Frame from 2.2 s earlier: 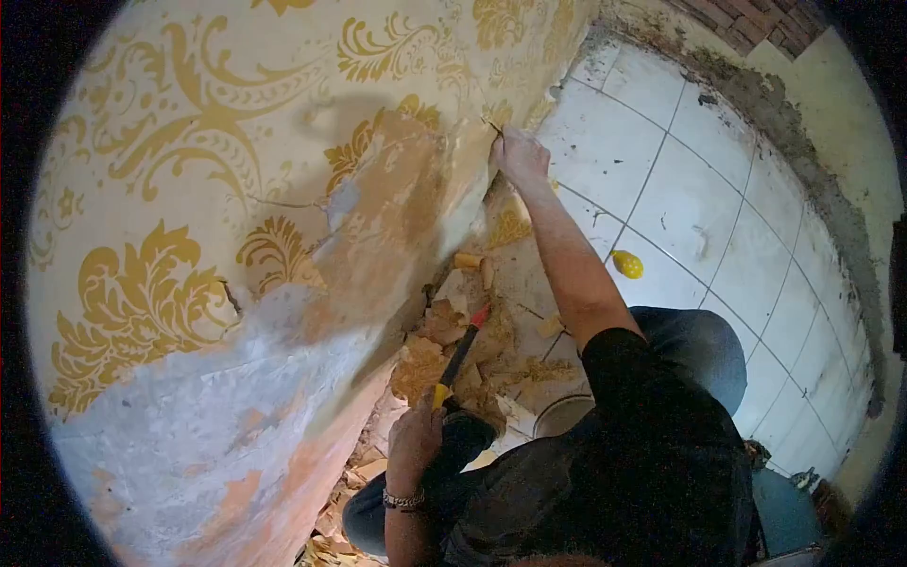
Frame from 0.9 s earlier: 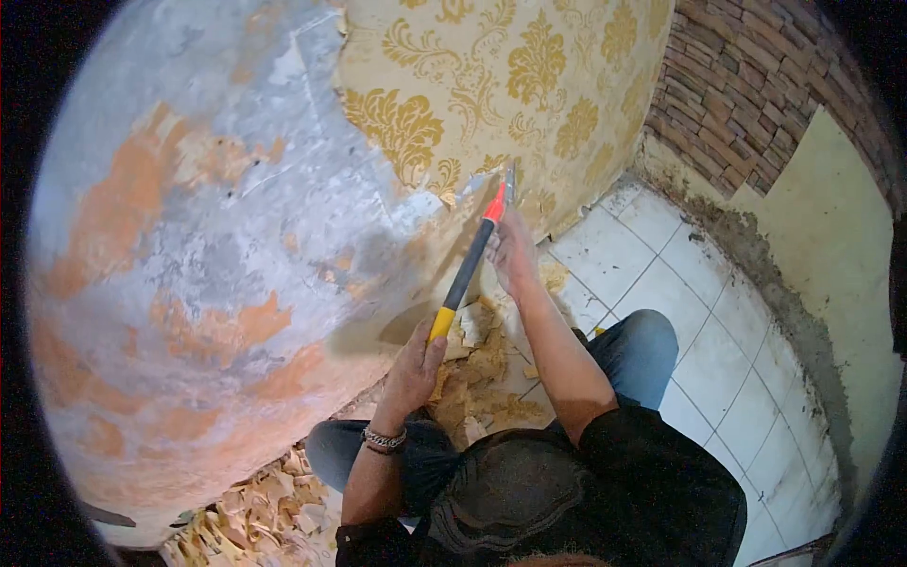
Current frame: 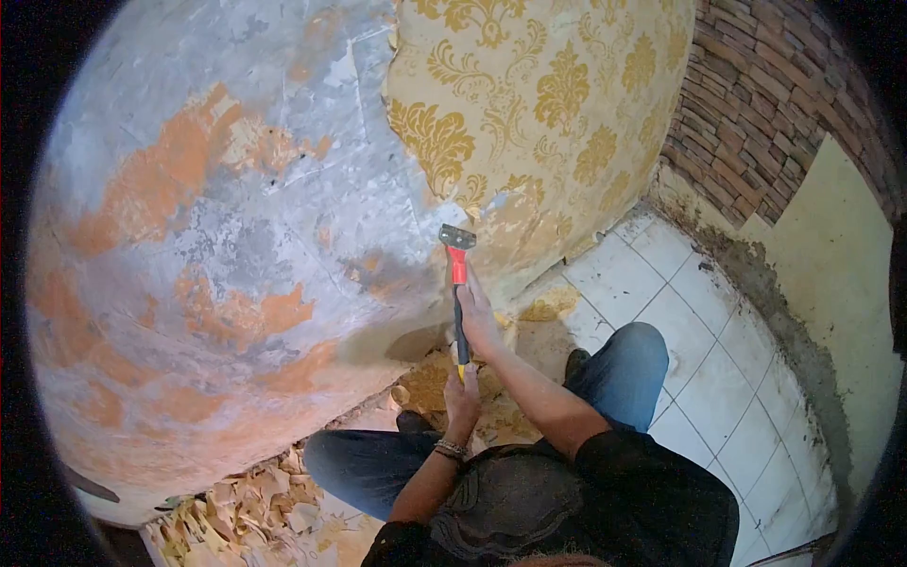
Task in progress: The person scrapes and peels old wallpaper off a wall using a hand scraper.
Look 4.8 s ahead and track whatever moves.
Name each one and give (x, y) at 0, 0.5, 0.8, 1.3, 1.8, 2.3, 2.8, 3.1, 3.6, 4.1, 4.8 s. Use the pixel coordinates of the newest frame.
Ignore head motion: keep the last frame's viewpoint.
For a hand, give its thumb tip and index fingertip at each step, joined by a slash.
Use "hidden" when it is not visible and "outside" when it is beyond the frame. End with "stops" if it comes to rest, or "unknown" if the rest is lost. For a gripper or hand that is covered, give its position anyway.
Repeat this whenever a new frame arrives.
long scraper with red, black and yellow handle: (459, 301) (486, 280) (493, 267) (498, 255) (548, 199) (551, 187) (540, 187) (540, 184) (549, 181) (541, 193) (528, 197)
left hand: (472, 366)/(470, 373) (387, 496)/(466, 446) (417, 557)/(538, 559) (399, 523)/(473, 505) (452, 237)/(459, 228) (470, 205)/(456, 201) (473, 214)/(462, 216) (472, 203)/(477, 212) (475, 205)/(481, 227) (481, 206)/(488, 223) (451, 185)/(463, 181)
right hand: (462, 287)/(467, 264) (486, 272)/(493, 245) (491, 262)/(497, 240) (496, 252)/(503, 225) (530, 198)/(537, 194) (541, 187)/(541, 178) (526, 186)/(525, 176) (525, 185)/(527, 174) (533, 183)/(533, 174) (522, 193)/(527, 185) (513, 196)/(522, 194)

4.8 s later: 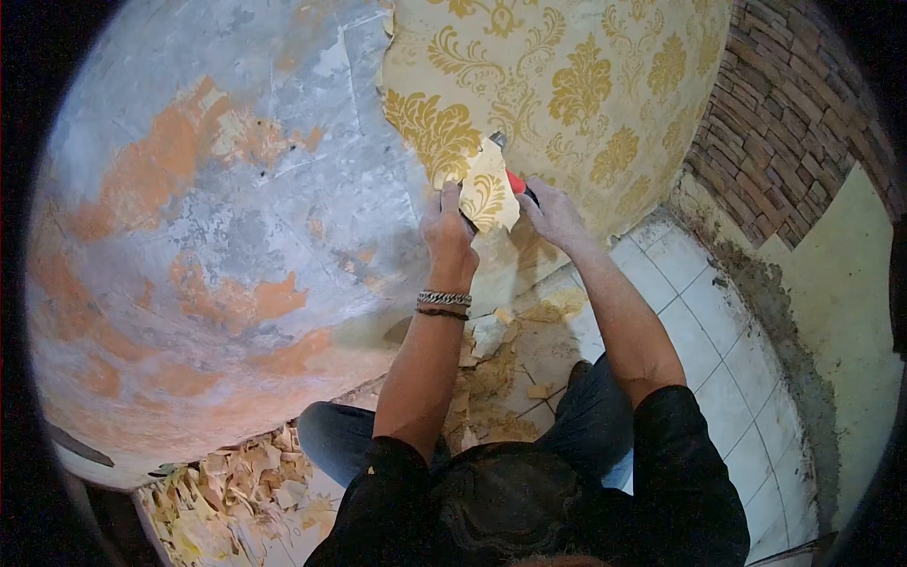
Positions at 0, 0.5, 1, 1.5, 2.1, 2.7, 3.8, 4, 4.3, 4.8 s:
long scraper with red, black and yellow handle: (536, 198) (542, 207) (542, 204) (520, 207) (509, 201) (510, 189) (523, 191) (516, 189) (493, 182) (510, 189)
torn gold damask wallpaper piece: (486, 191) (498, 177) (515, 177) (496, 149) (479, 144) (448, 155) (472, 187) (472, 193) (441, 204) (430, 254)
small curled wallpaper scrap: hidden hidden hidden hidden hidden hidden hidden hidden (450, 137) (478, 133)
left hand: (452, 180)/(465, 177) (452, 178)/(461, 185) (452, 180)/(464, 190) (470, 173)/(487, 197) (475, 194)/(479, 193) (438, 196)/(440, 217) (453, 163)/(447, 153) (442, 165)/(441, 160) (406, 187)/(404, 185) (463, 285)/(451, 269)
right hand: (519, 196)/(530, 194) (524, 200)/(535, 196) (522, 198)/(534, 192) (506, 201)/(512, 195) (492, 194)/(501, 188) (490, 184)/(503, 179) (504, 182)/(522, 188) (495, 183)/(513, 185) (471, 173)/(489, 177) (489, 182)/(501, 168)

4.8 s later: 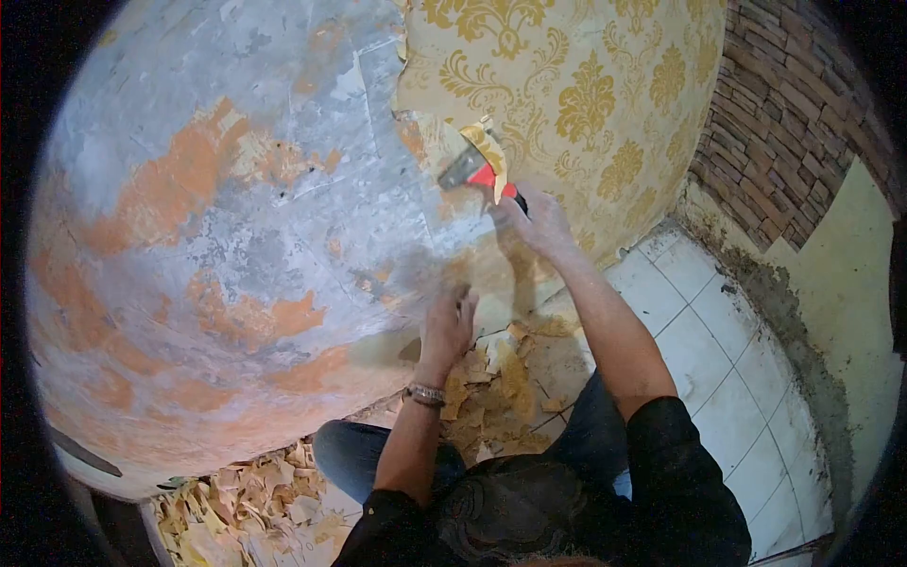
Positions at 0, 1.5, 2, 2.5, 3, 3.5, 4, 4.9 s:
long scraper with red, black and yellow handle: (522, 207) (567, 192) (490, 209) (458, 206) (477, 195) (500, 153) (482, 151) (471, 112)
small curled wallpaper scrap: (489, 153) (450, 323) hidden hidden hidden hidden hidden hidden
wide gold damask wallpaper strip: hidden (443, 79) (443, 79) (443, 79) (443, 79) (441, 83) (445, 85) (444, 50)
left hand: (478, 302)/(466, 287) (465, 334)/(457, 318) (486, 387)/(480, 380) (483, 396)/(478, 397) (482, 403)/(476, 403) (475, 347)/(468, 347) (406, 131)/(389, 106) (395, 106)/(398, 90)
right hand: (501, 201)/(512, 186) (550, 184)/(561, 192) (480, 196)/(488, 208) (446, 179)/(456, 186) (463, 178)/(475, 178) (480, 140)/(494, 145) (461, 132)/(475, 143) (434, 79)/(438, 55)

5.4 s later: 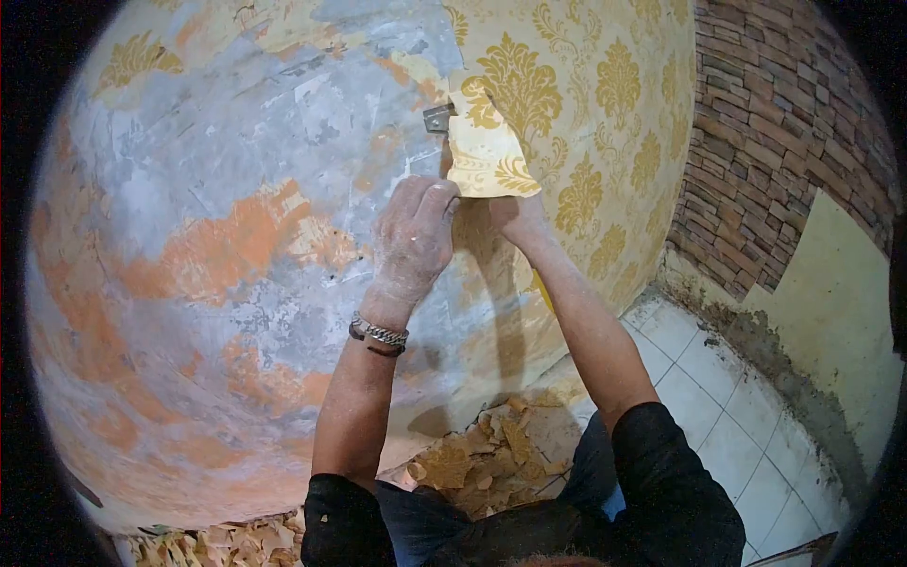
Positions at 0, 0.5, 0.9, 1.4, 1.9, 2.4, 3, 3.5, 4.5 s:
long scraper with red, black and yellow handle: (499, 207) (492, 87) (533, 85) (493, 28) (500, 10) (535, 130) (599, 184) (605, 187) (598, 182)
wide gold damask wallpaper strip: (486, 149) (484, 139) (507, 125) (451, 202) hidden hidden hidden hidden hidden
long yellow wallpaper strip with plaster backing: hidden hidden hidden (481, 9) outside (477, 5) outside outside hidden
left hand: (447, 203)/(449, 193) (447, 215)/(449, 207) (471, 191)/(480, 178) (405, 216)/(414, 207) (461, 358)/(460, 337) (460, 107)/(449, 42) (450, 2)/outside (258, 22)/(267, 10) (447, 32)/outside
right hand: (482, 177)/(481, 157) (475, 82)/(485, 79) (521, 75)/(526, 78) (481, 22)/(488, 5) (472, 5)/outside (516, 120)/(524, 135) (598, 176)/(589, 195) stops

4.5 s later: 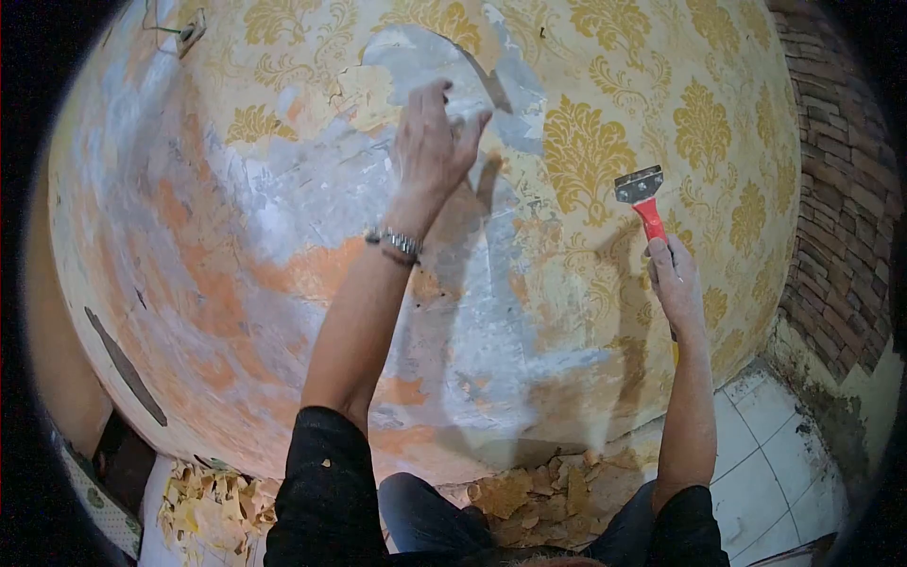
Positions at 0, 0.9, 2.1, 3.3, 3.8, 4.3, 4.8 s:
long scraper with red, black and yellow handle: (658, 244) (679, 246) (578, 304) (529, 404) (530, 404) (552, 384) (508, 411)
wallpaper piece with pinkish backing: (451, 35) (453, 209) (484, 523) hidden hidden hidden hidden
left hand: (483, 113)/(451, 86) (433, 266)/(424, 252) (483, 406)/(486, 378) (488, 464)/(485, 448) (490, 469)/(487, 451) (501, 443)/(502, 426) (445, 457)/(448, 439)
right hand: (655, 239)/(653, 261) (674, 239)/(672, 255) (607, 257)/(607, 259) (543, 380)/(543, 379) (547, 377)/(534, 385) (573, 357)/(563, 365) (537, 389)/(521, 386)

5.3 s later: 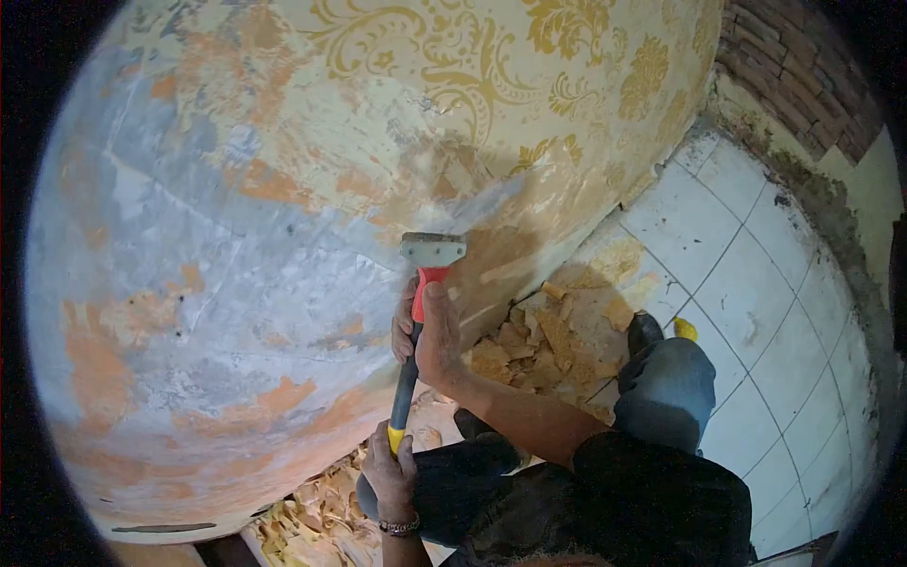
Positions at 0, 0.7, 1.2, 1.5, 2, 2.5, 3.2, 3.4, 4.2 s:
long scraper with red, black and yellow handle: (415, 337) (428, 315) (442, 295) (414, 333) (431, 290) (389, 358) (404, 306) (408, 279) (411, 258)
left hand: (408, 437)/(385, 421) (415, 422)/(394, 403) (418, 398)/(397, 381) (408, 433)/(389, 417) (408, 398)/(385, 379) (391, 449)/(374, 434) (400, 414)/(382, 400) (397, 400)/(380, 386) (403, 394)/(377, 375)
right hand: (436, 282)/(409, 297) (441, 287)/(422, 302) (462, 242)/(438, 270) (423, 294)/(409, 319) (443, 240)/(421, 267) (374, 343)/(378, 348) (393, 287)/(391, 251) (392, 277)/(402, 228) (405, 259)/(410, 205)

